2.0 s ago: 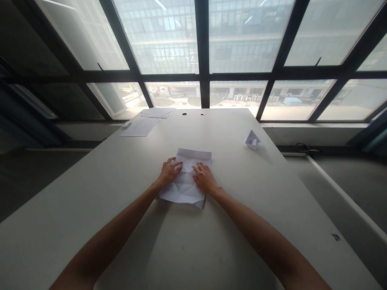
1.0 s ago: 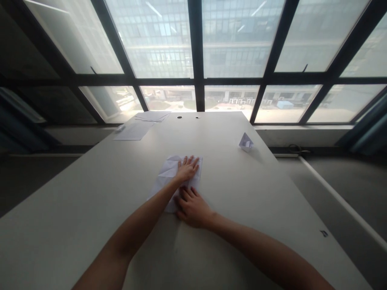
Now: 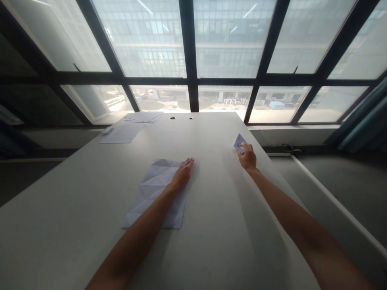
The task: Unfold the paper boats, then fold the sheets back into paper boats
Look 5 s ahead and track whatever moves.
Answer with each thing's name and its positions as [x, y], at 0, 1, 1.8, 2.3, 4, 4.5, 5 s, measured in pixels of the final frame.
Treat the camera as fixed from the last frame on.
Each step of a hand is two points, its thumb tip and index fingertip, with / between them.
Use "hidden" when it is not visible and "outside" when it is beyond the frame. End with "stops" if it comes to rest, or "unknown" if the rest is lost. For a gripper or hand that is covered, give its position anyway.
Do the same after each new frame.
creased white paper sheet: [158, 191] [148, 202] stops
white origami boat paper: [240, 143] [206, 186] [208, 181] [210, 181] [225, 180] [225, 182] [220, 184]
left hand: [192, 168]/[196, 160] [207, 170]/[207, 178] [196, 164]/[201, 166] [203, 173]/[205, 168] [199, 167]/[201, 164] [199, 171]/[205, 168] [187, 177]/[189, 168]
right hand: [240, 152]/[239, 145] [210, 174]/[207, 171] [217, 171]/[214, 175] [221, 170]/[223, 167] [246, 164]/[247, 168] [232, 169]/[233, 164] [213, 190]/[210, 177]

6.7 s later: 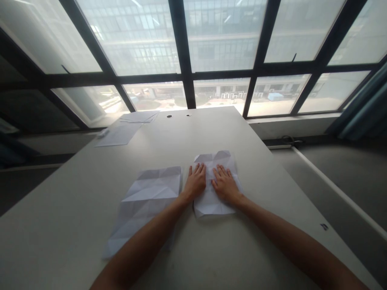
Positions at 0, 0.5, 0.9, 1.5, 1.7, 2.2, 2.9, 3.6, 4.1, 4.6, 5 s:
white origami boat paper: [215, 182] [217, 180] [217, 180] [217, 180] [218, 181] [219, 183] [219, 192] stops
left hand: [204, 176]/[208, 166] [214, 181]/[213, 169] [214, 181]/[213, 169] [214, 181]/[214, 168] [217, 183]/[216, 170] [219, 186]/[215, 168] [214, 180]/[212, 167] unknown
right hand: [212, 180]/[213, 169] [223, 173]/[223, 163] [225, 171]/[224, 162] [229, 197]/[226, 183] [223, 183]/[221, 173] [221, 167]/[223, 158] [218, 172]/[217, 163] [224, 167]/[225, 157] [216, 173]/[214, 164] stops

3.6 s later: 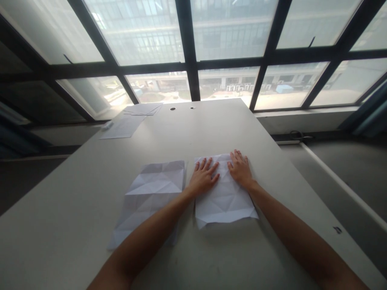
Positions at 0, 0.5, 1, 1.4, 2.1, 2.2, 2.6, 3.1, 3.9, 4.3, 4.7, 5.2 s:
right hand: [229, 162]/[231, 153] [221, 168]/[219, 160] [220, 168]/[219, 159] [221, 168]/[220, 159] [220, 169]/[220, 158] [221, 168]/[221, 158] [221, 167]/[221, 158] [220, 169]/[219, 159] [222, 165]/[222, 152] [219, 170]/[218, 159] [231, 162]/[234, 155] [222, 168]/[217, 158]

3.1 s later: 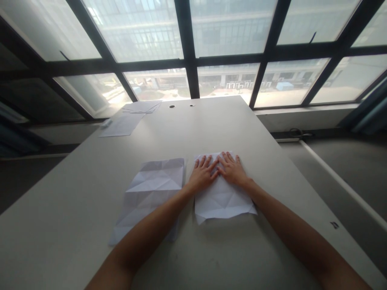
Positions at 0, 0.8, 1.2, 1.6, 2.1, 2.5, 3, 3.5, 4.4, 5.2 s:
right hand: [219, 167]/[219, 156] [221, 162]/[221, 150] [218, 167]/[217, 156] [230, 160]/[233, 152] [221, 165]/[216, 156] [220, 166]/[219, 157] [239, 156]/[242, 149] [218, 169]/[216, 159] [221, 163]/[218, 158] [220, 167]/[216, 166]

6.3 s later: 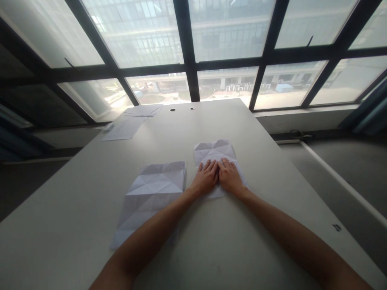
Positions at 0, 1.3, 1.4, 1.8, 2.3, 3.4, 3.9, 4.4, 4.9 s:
white origami boat paper: [218, 167] [220, 163] [220, 163] [219, 163] [219, 162] [218, 174] [219, 180] [221, 181] [218, 188]
right hand: [221, 171]/[218, 162] [224, 166]/[224, 157] [228, 164]/[229, 155] [219, 169]/[214, 159] [221, 167]/[222, 157] [222, 166]/[222, 160] [218, 171]/[217, 160] [227, 163]/[228, 153] [219, 170]/[217, 160]

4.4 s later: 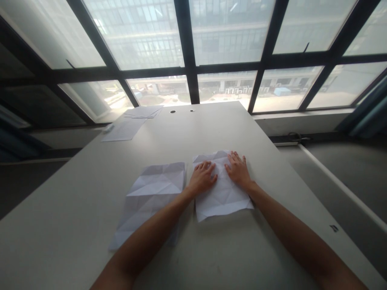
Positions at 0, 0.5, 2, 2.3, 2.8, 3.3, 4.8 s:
white origami boat paper: [220, 183] [217, 189] [221, 184] [219, 183] [224, 177] stops
right hand: [226, 165]/[227, 155] [218, 171]/[217, 161] [224, 168]/[223, 160] [218, 174]/[215, 163] [223, 167]/[220, 160] [221, 169]/[218, 161] [225, 177]/[228, 161]

